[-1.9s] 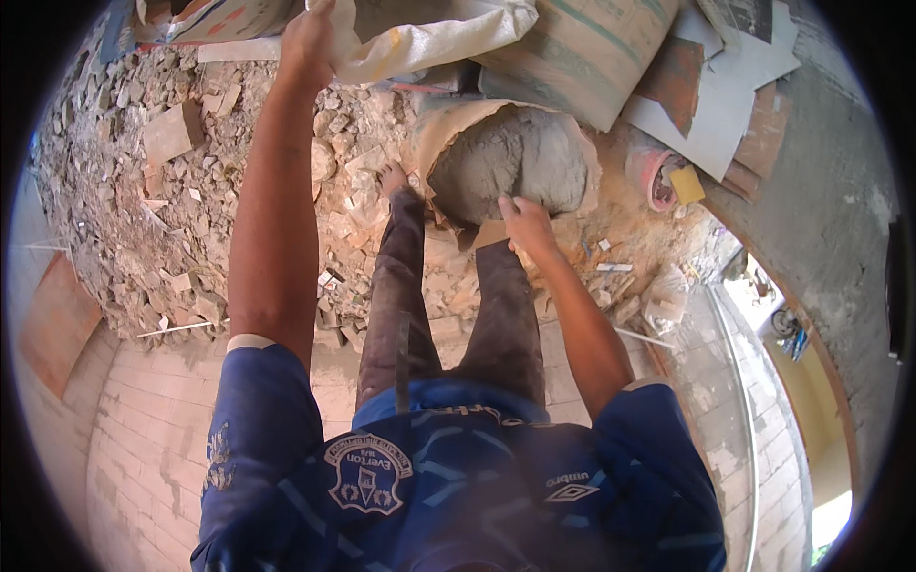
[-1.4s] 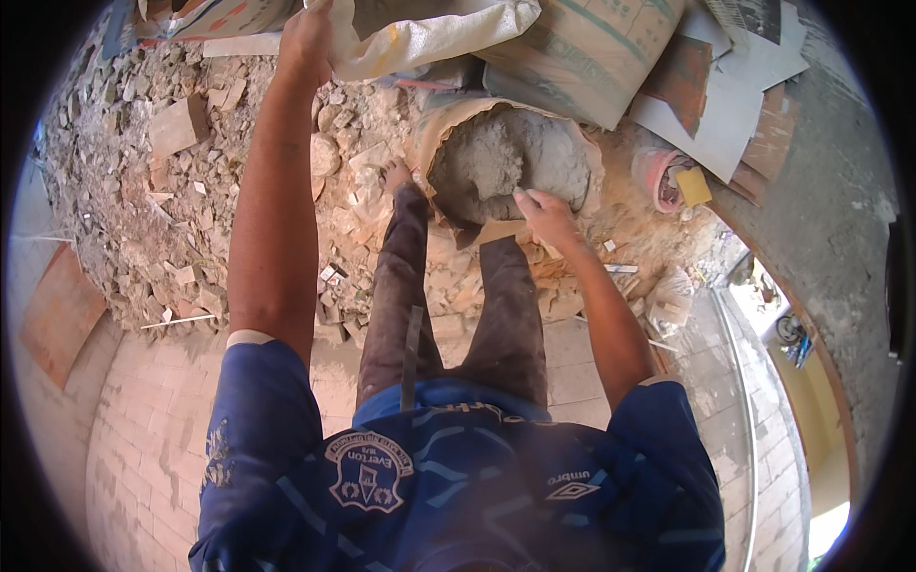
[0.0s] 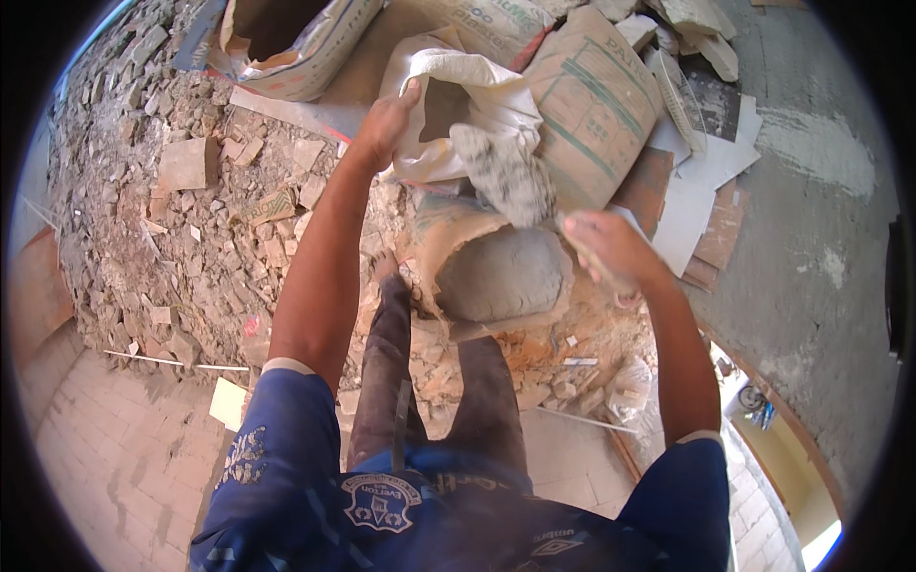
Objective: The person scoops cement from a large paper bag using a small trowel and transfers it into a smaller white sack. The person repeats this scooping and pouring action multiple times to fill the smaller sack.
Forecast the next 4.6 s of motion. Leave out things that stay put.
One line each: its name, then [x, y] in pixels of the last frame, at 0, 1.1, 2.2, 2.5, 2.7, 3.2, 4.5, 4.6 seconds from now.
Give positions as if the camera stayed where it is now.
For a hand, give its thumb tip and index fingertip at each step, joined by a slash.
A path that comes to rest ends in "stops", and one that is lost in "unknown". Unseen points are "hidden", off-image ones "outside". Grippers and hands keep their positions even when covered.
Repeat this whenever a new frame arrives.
small metal trowel: [527, 194] [525, 107] [494, 276] [487, 275] [487, 279] [492, 279] [543, 205] [541, 192]
white woven sack: [458, 114] [461, 100] [441, 129] [436, 126] [437, 130] [434, 127] [461, 106] [458, 106]
left hand: [415, 81]/[425, 98] [405, 52]/[416, 69] [385, 73]/[393, 86] [378, 72]/[389, 85] [379, 72]/[388, 85] [377, 79]/[385, 90] [397, 78]/[409, 92] [394, 75]/[407, 90]
right hand: [566, 222]/[570, 242] [579, 140]/[579, 137] [495, 281]/[497, 289] [491, 282]/[490, 297] [493, 284]/[494, 296] [502, 287]/[502, 293] [587, 242]/[583, 249] [584, 224]/[580, 233]

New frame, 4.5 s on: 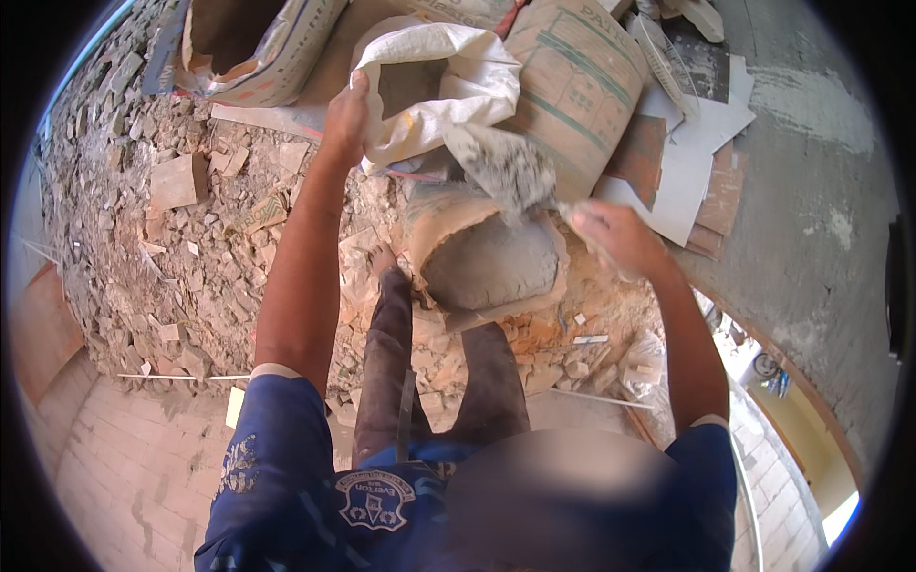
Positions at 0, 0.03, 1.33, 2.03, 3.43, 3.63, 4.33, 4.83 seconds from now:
small metal trowel: [525, 182] [521, 169] [541, 281] [552, 318] [516, 269] [485, 285] [471, 275] [467, 283]
white woven sack: [432, 92] [429, 92] [369, 109] [401, 87] [421, 142] stops
left hand: [361, 72]/[377, 84] [358, 69]/[375, 82] [443, 281]/[393, 221] [425, 146]/[421, 144] [429, 275]/[413, 245] [428, 273]/[411, 239] [425, 276]/[413, 234] [418, 282]/[413, 239]
right hand: [574, 216]/[572, 224] [569, 197]/[568, 208] [571, 335]/[581, 317] [567, 373]/[577, 357] [519, 293]/[516, 294] [494, 300]/[491, 302] [480, 282]/[480, 293] [485, 289]/[490, 308]

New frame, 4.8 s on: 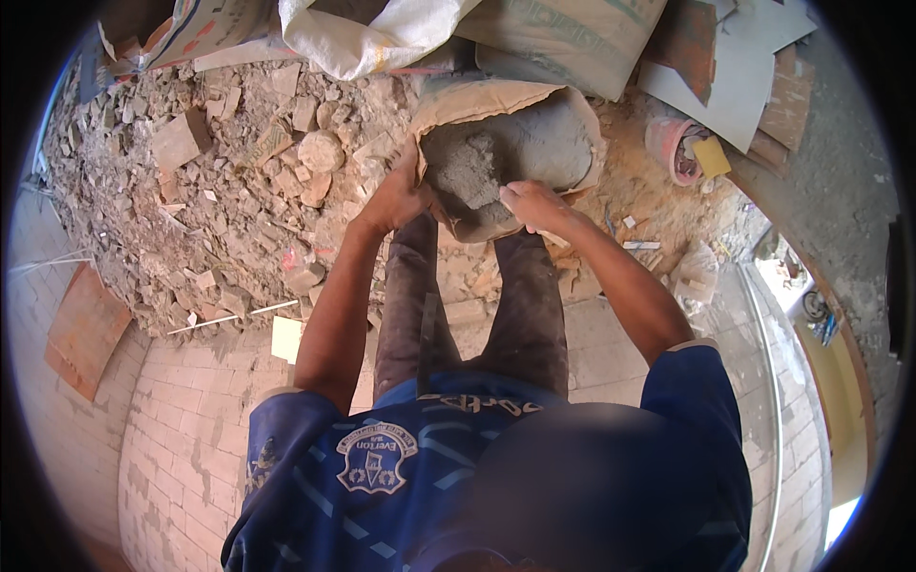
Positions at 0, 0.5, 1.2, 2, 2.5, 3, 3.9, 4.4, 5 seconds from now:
small metal trowel: [484, 182] [517, 187] [565, 213] outside outside [566, 126] [481, 160] [508, 188] [462, 38]
white woven sack: [369, 29] [369, 29] [369, 29] outside outside outside [341, 10] [346, 4] outside
left hand: [425, 186]/[415, 139] [423, 185]/[400, 138] [425, 162]/[385, 133] outside outside [252, 22]/[277, 18] [245, 19]/[265, 8] [247, 15]/[268, 9] [259, 13]/[288, 7]
right hand: [506, 188]/[515, 211] [549, 199]/[555, 214] [606, 238]/[612, 245] outside outside [573, 159]/[576, 153] [495, 164]/[500, 175] [541, 208]/[551, 215] [531, 54]/[577, 88]

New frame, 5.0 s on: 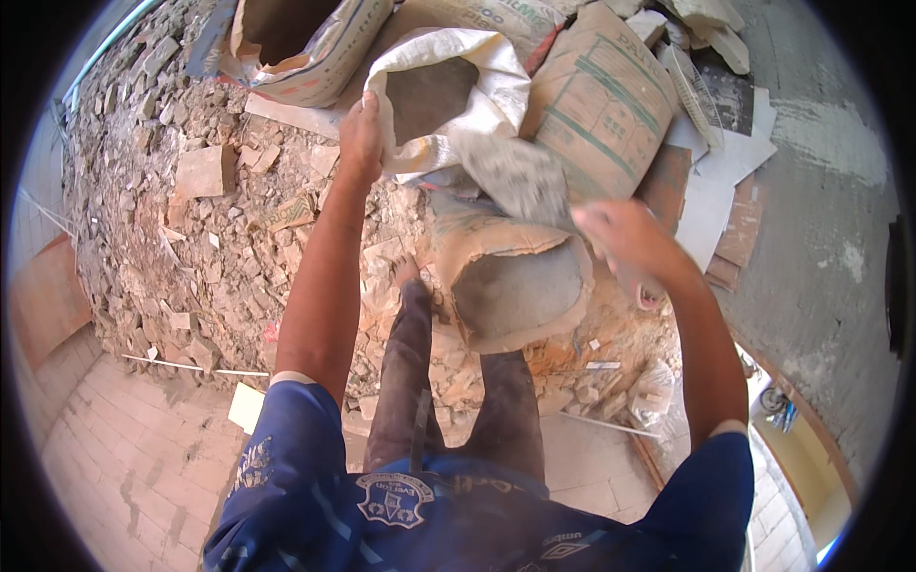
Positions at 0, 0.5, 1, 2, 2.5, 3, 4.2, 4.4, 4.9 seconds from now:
small metal trowel: [534, 190] [487, 99] [586, 321] [529, 268] [503, 283] [490, 286] [567, 322] [572, 273] [443, 88]
white woven sack: [445, 100] [432, 100] [429, 114] stops
left hand: [369, 93]/[387, 98] [350, 86]/[368, 92] [373, 127]/[336, 134] [476, 250]/[473, 241] [475, 244]/[470, 240] [471, 240]/[463, 238] [479, 240]/[465, 244] [485, 245]/[471, 250] [490, 250]/[482, 251]
right hand: [580, 215]/[600, 241] [520, 113]/[527, 112] [567, 359]/[582, 350] [534, 290]/[533, 295] [507, 291]/[504, 299] [497, 297]/[493, 305] [598, 350]/[605, 362] [613, 302]/[621, 320] [461, 80]/[468, 81]

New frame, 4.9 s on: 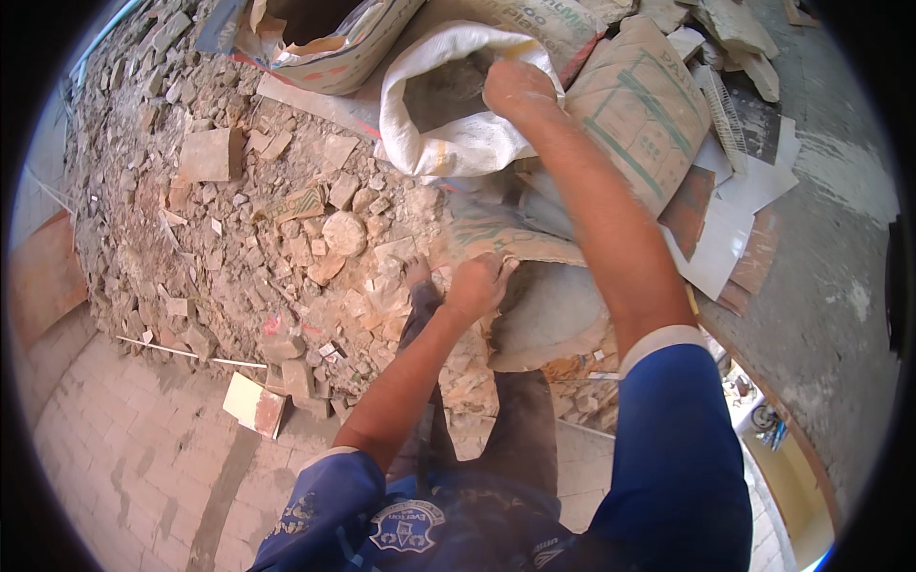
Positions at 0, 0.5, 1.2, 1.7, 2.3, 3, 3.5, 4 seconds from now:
small metal trowel: [475, 89] [617, 258] [575, 301] [562, 288] [547, 294] [560, 273] [548, 287] [520, 306]
white woven sack: [461, 103] [461, 103] [488, 97] [455, 130] stops
open brown paper cement bag: [541, 295] [537, 303] [537, 303] [537, 303] [525, 299] [541, 273] stops
left hand: [513, 265]/[503, 265] [458, 222]/[435, 205] [423, 67]/[418, 76] [502, 325]/[462, 272] [469, 319]/[466, 315] [477, 288]/[470, 274] [487, 287]/[476, 275] [475, 292]/[464, 273]
right hand: [496, 83]/[502, 84] [628, 310]/[636, 315] [577, 335]/[585, 331] [566, 316]/[566, 312] [550, 316]/[547, 317] [563, 292]/[559, 293] [548, 307]/[547, 310] [535, 313]/[535, 322]

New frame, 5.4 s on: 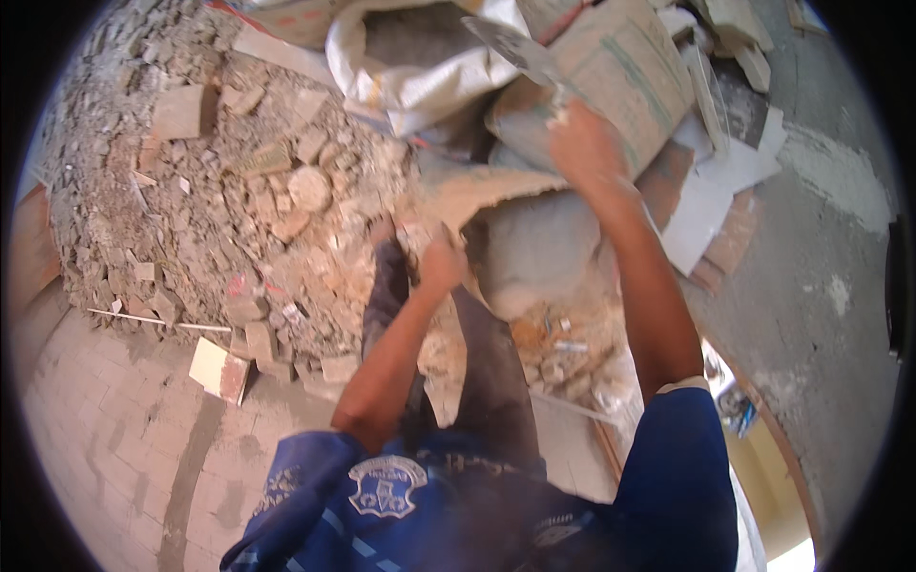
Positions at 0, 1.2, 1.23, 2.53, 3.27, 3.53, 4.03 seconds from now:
small metal trowel: [530, 64] [484, 247] [484, 248] [539, 122] [558, 141] [581, 243] [549, 234]
right hand: [558, 128]/[567, 121] [496, 254]/[494, 263] [498, 256]/[496, 264] [588, 145]/[599, 163] [581, 199]/[589, 195] [591, 279]/[593, 279] [552, 265]/[550, 266]

